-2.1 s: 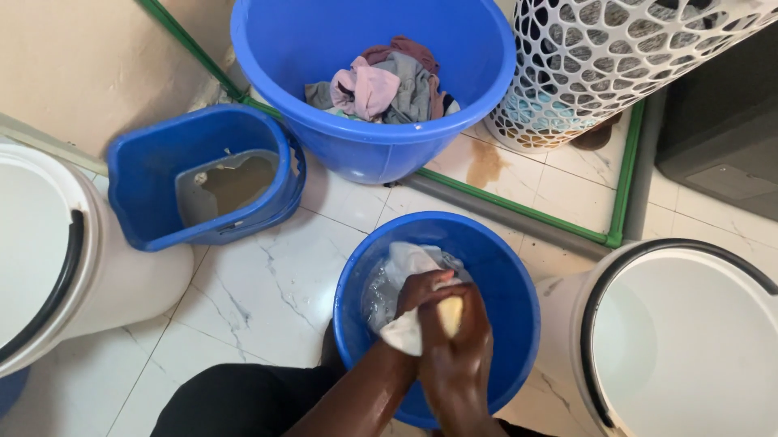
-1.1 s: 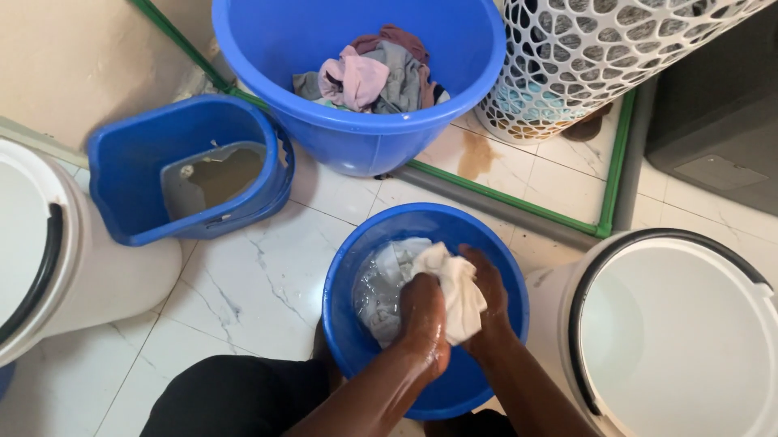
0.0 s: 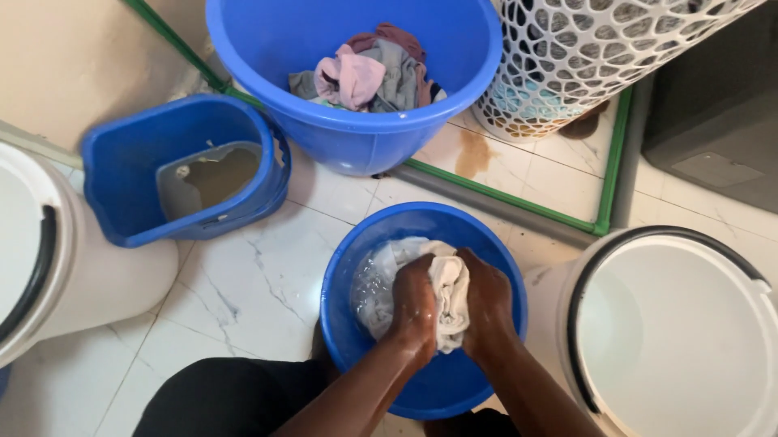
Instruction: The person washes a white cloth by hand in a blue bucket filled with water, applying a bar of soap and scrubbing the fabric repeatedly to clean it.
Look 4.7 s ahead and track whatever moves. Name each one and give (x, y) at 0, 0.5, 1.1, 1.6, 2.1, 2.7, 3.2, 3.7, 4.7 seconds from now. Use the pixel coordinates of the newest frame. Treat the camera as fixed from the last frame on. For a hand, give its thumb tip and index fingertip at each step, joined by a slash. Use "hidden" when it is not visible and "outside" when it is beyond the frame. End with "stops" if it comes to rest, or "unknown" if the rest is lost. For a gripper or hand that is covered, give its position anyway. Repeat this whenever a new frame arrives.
white cloth: (449, 297) (441, 290) (451, 253) (431, 274) (442, 247) (465, 296) (444, 292) (445, 284) (441, 252)
pale yellow bar of soap: hidden (473, 262) (443, 302) (448, 312) (468, 269) (461, 304) (452, 344) (453, 314) (478, 256)
left hand: (435, 257)/(455, 257) (432, 274)/(431, 276) (425, 269)/(435, 282) (442, 260)/(449, 278) (451, 239)/(462, 246) (445, 242)/(457, 247) (441, 248)/(419, 244) (451, 279)/(462, 274) (456, 265)/(475, 262)
right hand: (449, 250)/(449, 248) (443, 266)/(447, 262) (410, 280)/(436, 276) (438, 283)/(440, 266) (463, 276)/(469, 266) (464, 252)/(473, 251) (432, 312)/(454, 315) (426, 301)/(430, 295) (479, 290)/(472, 289)

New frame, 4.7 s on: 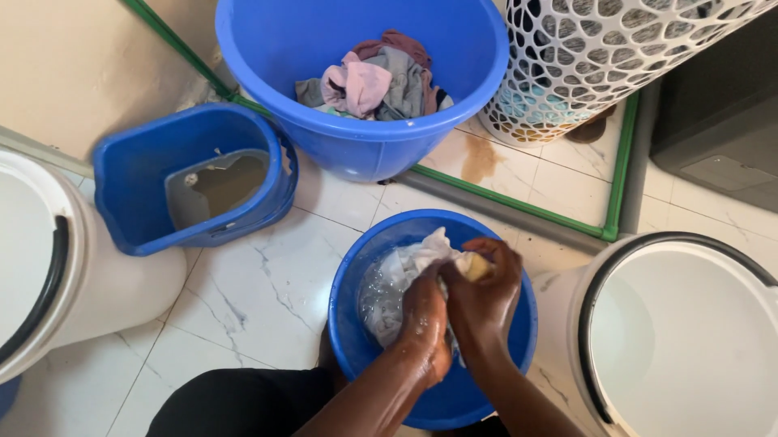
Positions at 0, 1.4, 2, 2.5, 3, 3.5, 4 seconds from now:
white cloth: (440, 261) (433, 276) (421, 353) (415, 332) (440, 289) (460, 323) (444, 312)
pale yellow bar of soap: (478, 265) (461, 306) (442, 319) (454, 315) (443, 329) (464, 300) (482, 276)
left hand: (456, 274)/(474, 271) (419, 275)/(415, 255) (431, 262)/(441, 279) (430, 262)/(437, 291) (427, 283)/(438, 278) (426, 296)/(441, 293) (421, 276)/(420, 267)
right hand: (479, 299)/(472, 298) (430, 284)/(442, 277) (415, 313)/(414, 313) (432, 286)/(429, 296) (440, 299)/(435, 297) (446, 265)/(445, 280) (436, 284)/(454, 272)

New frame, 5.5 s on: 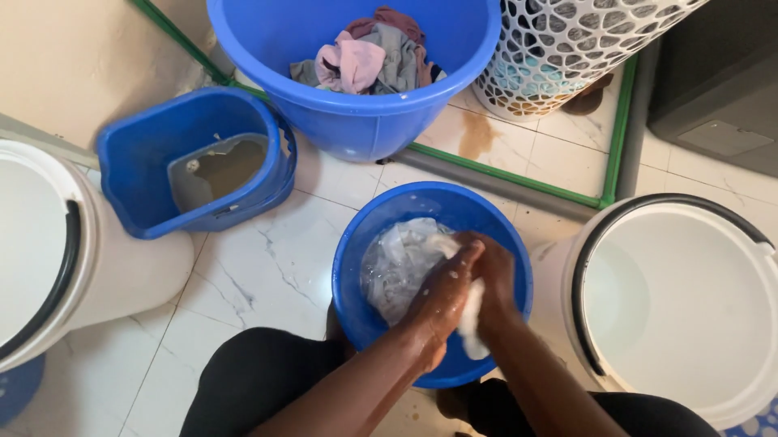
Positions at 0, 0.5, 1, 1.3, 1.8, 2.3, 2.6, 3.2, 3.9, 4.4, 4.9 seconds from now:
white cloth: (469, 310) (426, 315) (421, 290) (443, 298) (433, 288) (429, 285) (438, 278) (444, 258) (446, 299) (432, 273) (449, 294)
pale yellow bar of soap: hidden (452, 241) (438, 276) (443, 271) (452, 262) (462, 254) (462, 258) (462, 268) (461, 260) stops
left hand: (473, 247)/(479, 256) (429, 264)/(423, 269) (420, 249)/(434, 258) (451, 271)/(443, 276) (417, 243)/(429, 252) (422, 253)/(438, 270) (429, 245)/(442, 257) (425, 253)/(442, 253) (429, 263)/(438, 265) (433, 273)/(453, 268) (437, 245)/(451, 245)
right hand: (463, 254)/(450, 245) (438, 233)/(430, 234) (424, 248)/(419, 250) (454, 235)/(457, 224) (440, 265)/(437, 263) (429, 263)/(423, 255) (457, 247)/(448, 270) (425, 255)/(431, 252) (459, 255)/(445, 254) (449, 253)/(443, 245) (437, 233)/(444, 223)

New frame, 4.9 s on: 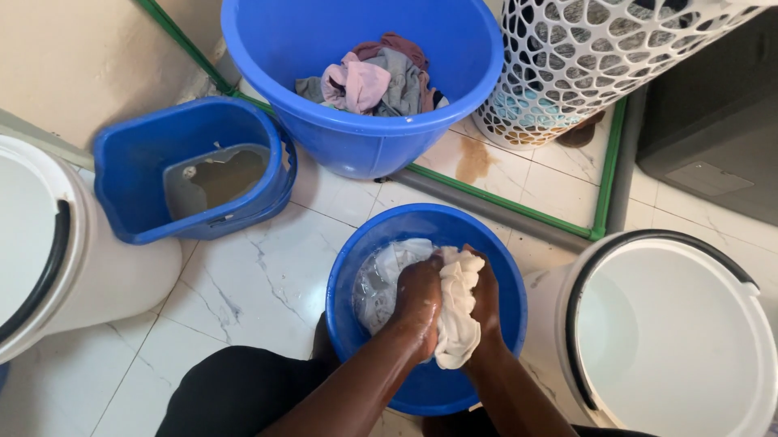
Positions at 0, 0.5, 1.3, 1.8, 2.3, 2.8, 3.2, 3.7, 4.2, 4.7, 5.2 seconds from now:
white cloth: (457, 306) (435, 259) (450, 271) (439, 259) (441, 288) (437, 276) (426, 297) (434, 298) (431, 320) (426, 330) (441, 314)
left hand: (447, 257)/(459, 258) (422, 259)/(417, 261) (444, 276)/(466, 275) (434, 267)/(448, 274) (424, 276)/(412, 276) (407, 267)/(392, 272) (414, 281)/(411, 287) (444, 309)/(443, 312) (403, 295)/(403, 285) (421, 310)/(427, 316) (425, 330)/(436, 328)
right hand: (449, 244)/(455, 235) (445, 263)/(448, 256) (424, 281)/(429, 277) (444, 257)/(438, 252) (450, 262)/(439, 258) (417, 295)/(431, 284) (436, 286)/(437, 284) (423, 319)/(429, 308) (454, 298)/(455, 286) (417, 320)/(413, 323) (433, 313)/(433, 307)

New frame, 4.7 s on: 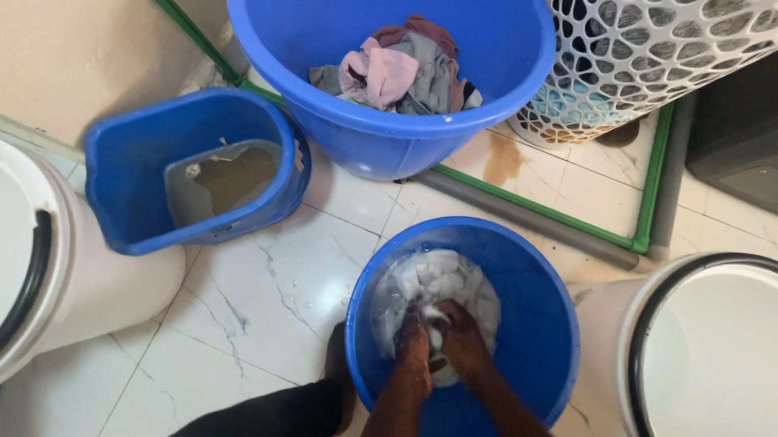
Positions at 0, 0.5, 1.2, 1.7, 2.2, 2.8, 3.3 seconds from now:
white cloth: (434, 320) (448, 303) (429, 301) (484, 345) (449, 313) (451, 334) (466, 356)
left hand: (429, 300)/(434, 305) (430, 318)/(441, 316) (416, 314)/(431, 302) (452, 289)/(447, 291) (447, 268)/(440, 285) (450, 292)/(450, 302) (466, 339)/(464, 346)
right hand: (425, 311)/(420, 313) (442, 304)/(442, 297) (433, 317)/(423, 307) (485, 331)/(478, 321) (456, 323)/(451, 293) (442, 318)/(441, 311) (467, 268)/(482, 313)

